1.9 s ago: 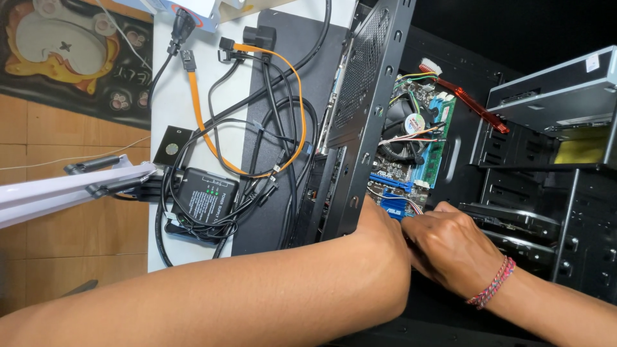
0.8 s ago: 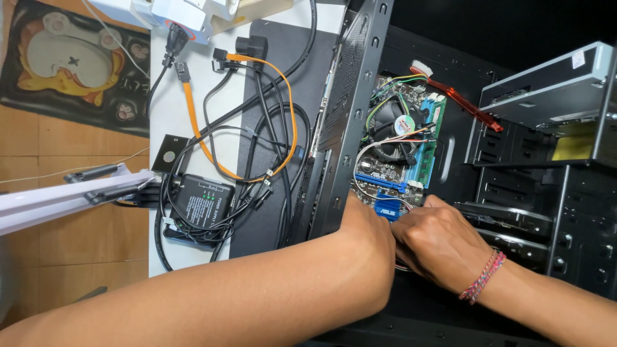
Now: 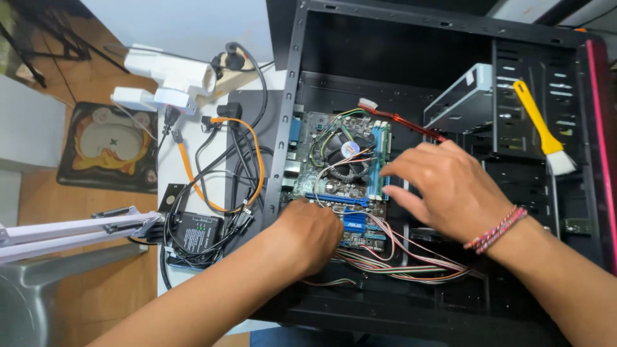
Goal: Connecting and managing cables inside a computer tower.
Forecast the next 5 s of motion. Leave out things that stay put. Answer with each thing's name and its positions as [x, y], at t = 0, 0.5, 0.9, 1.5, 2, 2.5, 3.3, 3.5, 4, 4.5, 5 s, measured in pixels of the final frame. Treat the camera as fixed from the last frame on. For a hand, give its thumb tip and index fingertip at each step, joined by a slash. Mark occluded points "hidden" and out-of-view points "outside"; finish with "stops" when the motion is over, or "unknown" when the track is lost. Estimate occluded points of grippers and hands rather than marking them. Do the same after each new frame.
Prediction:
bundle of thin multicolored front-panel wires: [376, 220] [372, 225] [371, 229] [378, 228] [385, 219] [394, 209] [383, 213] [361, 226] [352, 236] [385, 231] [384, 238]
left hand: [325, 243]/[322, 244] [325, 167]/[325, 160] [336, 174]/[335, 162] [380, 173]/[378, 166] [380, 181]/[401, 150] [372, 153]/[379, 124] [355, 196]/[361, 188] [350, 193]/[348, 181] [348, 209]/[339, 199] [365, 214]/[366, 209] [361, 191]/[363, 186]
right hand: [388, 194]/[389, 176] [403, 191]/[407, 171] [410, 197]/[412, 174] [420, 168]/[418, 159] [434, 160]/[436, 149] [409, 190]/[392, 177] [401, 195]/[396, 183] [399, 194]/[393, 180] [398, 196]/[390, 184] [401, 212]/[394, 192] [399, 220]/[407, 198]

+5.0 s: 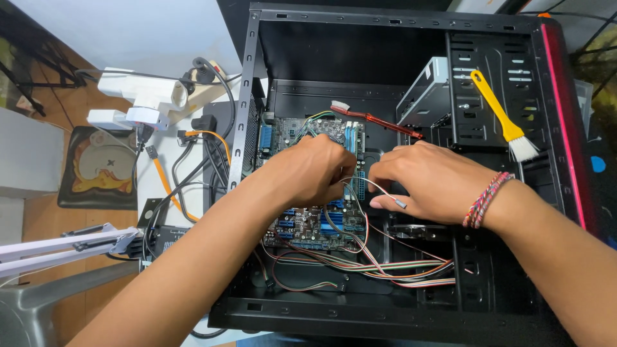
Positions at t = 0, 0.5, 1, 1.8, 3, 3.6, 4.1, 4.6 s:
bundle of thin multicolored front-panel wires: [359, 231] [358, 227] [358, 231] [360, 237] [360, 240] [357, 237] [359, 238] [354, 244]
left hand: [333, 186]/[334, 182] [331, 208]/[336, 208] [335, 210]/[334, 218] [351, 212]/[338, 206] [354, 217]/[342, 208] [355, 209]/[345, 209] [354, 225]/[348, 200] [350, 226]/[342, 193]
right hand: [370, 211]/[378, 188] [376, 221]/[379, 200] [378, 248]/[384, 231] [380, 239]/[387, 230] [362, 232]/[373, 226] [359, 222]/[371, 217] [366, 220]/[375, 220] [374, 234]/[380, 228]

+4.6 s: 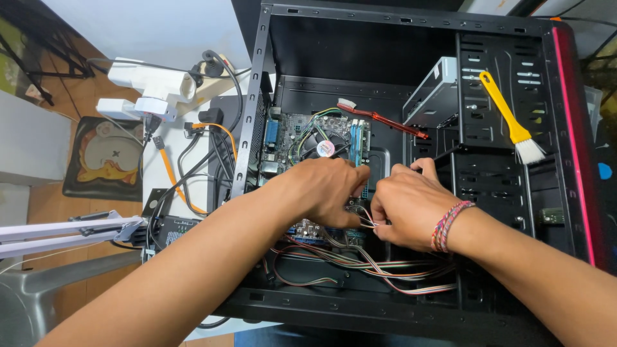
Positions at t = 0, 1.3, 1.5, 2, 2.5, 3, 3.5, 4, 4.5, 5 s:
bundle of thin multicolored front-panel wires: [359, 241] [375, 197] [373, 196] [371, 203] [374, 204] [370, 212] [380, 206] [379, 205] [353, 178] [349, 179]
left hand: [356, 223]/[348, 190] [352, 154]/[349, 143] [347, 153]/[347, 129] [345, 138]/[340, 138] [356, 140]/[346, 137] [359, 151]/[361, 139] [332, 194]/[333, 179] [331, 231]/[362, 222] [298, 238]/[294, 239] [295, 243]/[292, 233]
right hand: [380, 232]/[386, 226] [386, 162]/[385, 159] [392, 158]/[377, 144] [393, 151]/[384, 150] [386, 167]/[367, 162] [378, 183]/[364, 171] [368, 189]/[364, 180] [366, 192]/[372, 184] [354, 232]/[356, 227] [351, 231]/[357, 230]

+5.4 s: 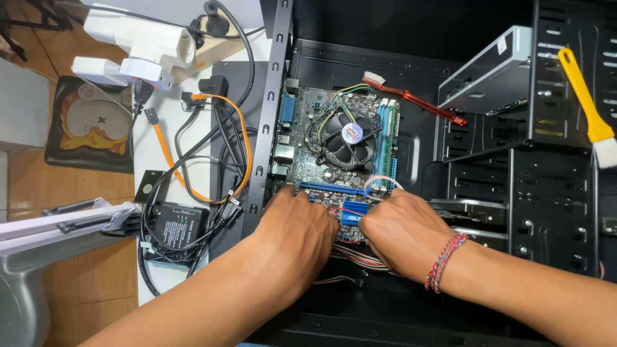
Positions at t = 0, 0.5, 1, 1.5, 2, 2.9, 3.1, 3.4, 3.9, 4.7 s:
bundle of thin multicolored front-panel wires: [380, 179] [376, 183] [374, 186] [374, 182] [373, 182] [371, 181] [372, 182] [371, 182] [407, 231] [407, 234]
left hand: [320, 248]/[316, 233] [326, 248]/[321, 249] [332, 245]/[325, 248] [325, 241]/[320, 246] [328, 244]/[325, 247] [329, 241]/[324, 245] [331, 239]/[326, 242] [333, 230]/[327, 237] [349, 241]/[356, 219] [386, 216]/[386, 211]
right hand: [378, 240]/[386, 238] [376, 243]/[384, 240] [375, 242]/[380, 243] [379, 237]/[386, 238] [372, 240]/[379, 242] [374, 244]/[380, 242] [371, 244]/[376, 244] [374, 240]/[380, 239] [426, 206]/[420, 186] [437, 232]/[450, 214]

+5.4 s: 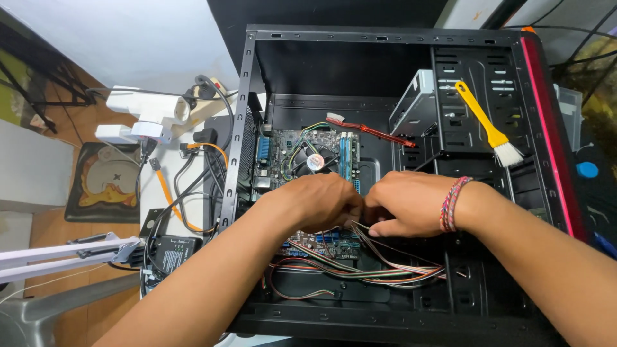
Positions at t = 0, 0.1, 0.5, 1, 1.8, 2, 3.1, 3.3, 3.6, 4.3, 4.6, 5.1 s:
bundle of thin multicolored front-panel wires: [359, 231] [357, 230] [355, 231] [350, 232] [353, 228] [360, 225] [364, 235] [370, 231] [372, 242] [383, 245] [372, 250] [349, 252]
left hand: [348, 222]/[346, 222] [349, 222]/[346, 220] [349, 209]/[351, 204] [343, 182]/[347, 179] [355, 188]/[363, 176] [362, 181]/[367, 172] [331, 209]/[310, 217] [332, 219]/[328, 210] [340, 208]/[346, 192] [328, 214]/[319, 206] [309, 264]/[317, 247] [309, 251]/[319, 246]
right hand: [370, 234]/[378, 219] [367, 234]/[376, 222] [375, 209]/[376, 198] [375, 201]/[373, 186] [361, 211]/[363, 183] [354, 212]/[354, 194] [354, 209]/[341, 202] [354, 229]/[337, 220] [364, 242]/[345, 250] [351, 237]/[342, 260] [334, 241]/[333, 235] [350, 248]/[357, 239]

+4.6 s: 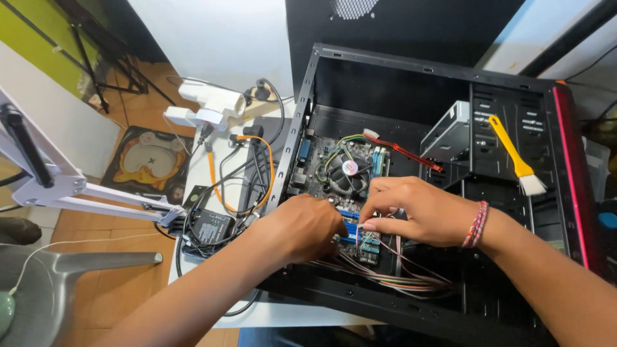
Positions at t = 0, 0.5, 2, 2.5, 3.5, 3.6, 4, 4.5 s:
bundle of thin multicolored front-panel wires: [395, 246] [372, 247] [380, 201] [380, 201] [375, 202] [375, 201] [373, 202] [382, 209]
left hand: [336, 250]/[344, 238] [337, 239]/[346, 237] [326, 253]/[322, 254] stops
right hand: [367, 229]/[364, 225] [374, 242]/[381, 237] [373, 239]/[373, 245] [371, 241]/[373, 247] [370, 241]/[376, 247] [371, 241]/[375, 247] [371, 242]/[376, 249] [377, 246]/[364, 246]

